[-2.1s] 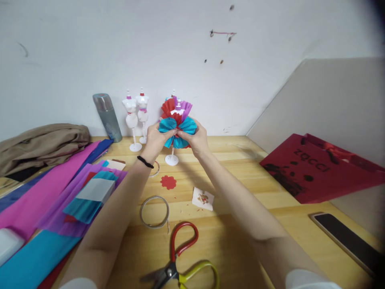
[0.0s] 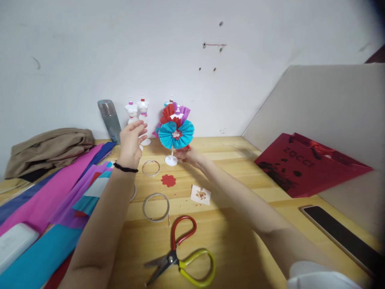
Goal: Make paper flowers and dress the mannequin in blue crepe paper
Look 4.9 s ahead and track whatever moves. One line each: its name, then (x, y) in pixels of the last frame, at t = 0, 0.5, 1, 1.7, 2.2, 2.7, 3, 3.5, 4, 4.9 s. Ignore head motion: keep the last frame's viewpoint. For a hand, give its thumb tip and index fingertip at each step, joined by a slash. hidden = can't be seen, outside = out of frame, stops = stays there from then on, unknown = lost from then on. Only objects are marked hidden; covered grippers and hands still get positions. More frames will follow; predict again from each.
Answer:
mini mannequin with blue paper flower and red-purple ruffles: (176, 133) (175, 133) (177, 125) (178, 123) (199, 118) (195, 120) (193, 121) (203, 119) (193, 119) (193, 119)
left hand: (146, 126)/(144, 123) (156, 129)/(151, 121) unknown
right hand: (176, 146)/(177, 148) (165, 151)/(166, 152) (168, 154)/(171, 159) (168, 155)/(171, 160) (181, 137)/(182, 137) unknown

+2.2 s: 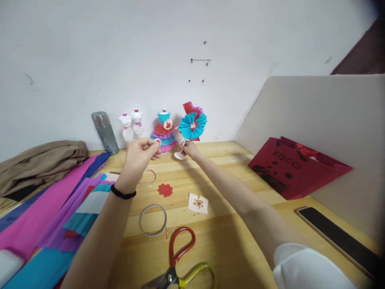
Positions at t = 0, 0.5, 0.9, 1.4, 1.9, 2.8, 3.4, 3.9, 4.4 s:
bare white mini mannequin with purple collar: (127, 130) (127, 130) (127, 130) (127, 130) (127, 130) (127, 130) (127, 131) (118, 118) (154, 157)
left hand: (162, 143)/(160, 148) (159, 141)/(158, 147) (158, 142)/(158, 148) (162, 145)/(161, 151) (162, 146)/(161, 152) (134, 134)/(136, 143) (131, 136)/(117, 124) (127, 124)/(123, 119) (166, 164)/(159, 153)

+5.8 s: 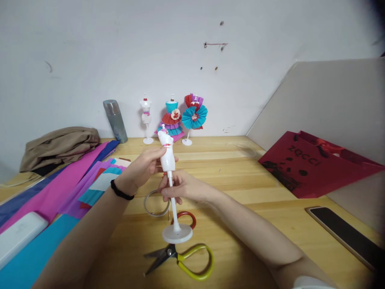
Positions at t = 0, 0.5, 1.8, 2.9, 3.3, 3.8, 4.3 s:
bare white mini mannequin with purple collar: (167, 156) (168, 158) (162, 154) (164, 150) (165, 155) (166, 157) (179, 141)
left hand: (169, 147)/(174, 156) (171, 150)/(173, 156) (159, 149)/(169, 149) (166, 146)/(167, 154) (162, 141)/(165, 143) (169, 146)/(170, 136) (151, 166)/(152, 168)
right hand: (159, 195)/(161, 195) (160, 198)/(162, 201) (160, 187)/(165, 186) (165, 179)/(174, 182) (169, 185)/(181, 182) (169, 185)/(176, 185) (175, 166)/(180, 170)

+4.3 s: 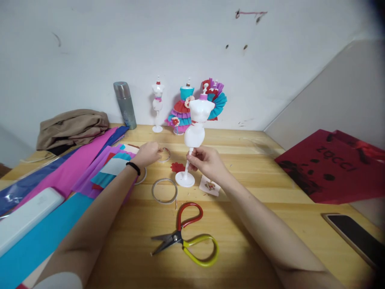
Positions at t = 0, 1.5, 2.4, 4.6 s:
bare white mini mannequin with purple collar: (196, 131) (206, 134) stops
small blue crepe paper sheet: (106, 177) (106, 177) (101, 169) hidden
pale pink crepe paper scrap: (114, 166) (114, 166) (106, 161) (133, 148)
left hand: (160, 154)/(160, 156) (120, 146)/(112, 149) (103, 143)/(90, 150) (144, 134)/(136, 129)
right hand: (187, 156)/(191, 161) (194, 153)/(195, 154) (196, 163)/(205, 170) unknown

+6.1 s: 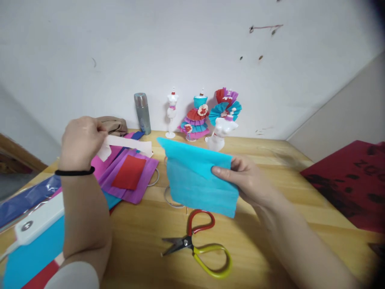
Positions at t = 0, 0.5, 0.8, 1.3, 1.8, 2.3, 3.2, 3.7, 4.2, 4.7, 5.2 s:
small blue crepe paper sheet: (199, 177) (215, 156) (205, 168) (195, 162) (210, 149) (211, 151) (220, 154) (215, 149) (217, 151) (208, 152) (209, 146)
pale pink crepe paper scrap: (123, 144) (138, 166) stops
left hand: (110, 135)/(108, 139) (127, 135)/(116, 143) (187, 166)/(190, 128) (186, 142)/(178, 151) unknown
right hand: (210, 171)/(206, 171) (227, 157)/(223, 157) (212, 161)/(209, 167) (219, 187)/(209, 177) (238, 143)/(235, 139) (231, 148)/(228, 140) (248, 151)/(244, 147) (252, 143)/(248, 142) (265, 138)/(260, 134) (250, 137)/(246, 145) (249, 139)/(255, 150)

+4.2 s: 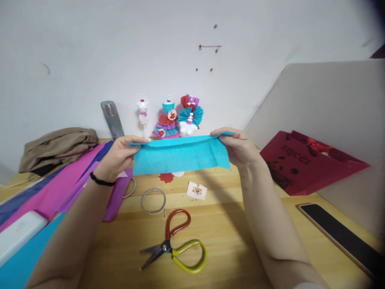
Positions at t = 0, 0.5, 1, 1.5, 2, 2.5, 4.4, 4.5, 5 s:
small blue crepe paper sheet: (180, 154) (173, 156) (174, 150) (173, 151) (185, 179) (187, 175) (181, 173) (180, 171) (183, 160)
left hand: (146, 146)/(147, 142) (141, 141)/(141, 150) (146, 142)/(141, 147) (139, 128)/(137, 146) (187, 189)/(190, 154) (178, 183)/(186, 178) (165, 168)/(168, 173) (167, 166)/(167, 171) (167, 167)/(173, 159)
right hand: (215, 138)/(212, 135) (204, 138)/(204, 145) (204, 141)/(211, 149) (208, 137)/(219, 150) (191, 164)/(196, 175) (193, 149)/(200, 153) (194, 145)/(202, 152) (197, 143)/(204, 150) (203, 137)/(207, 142)

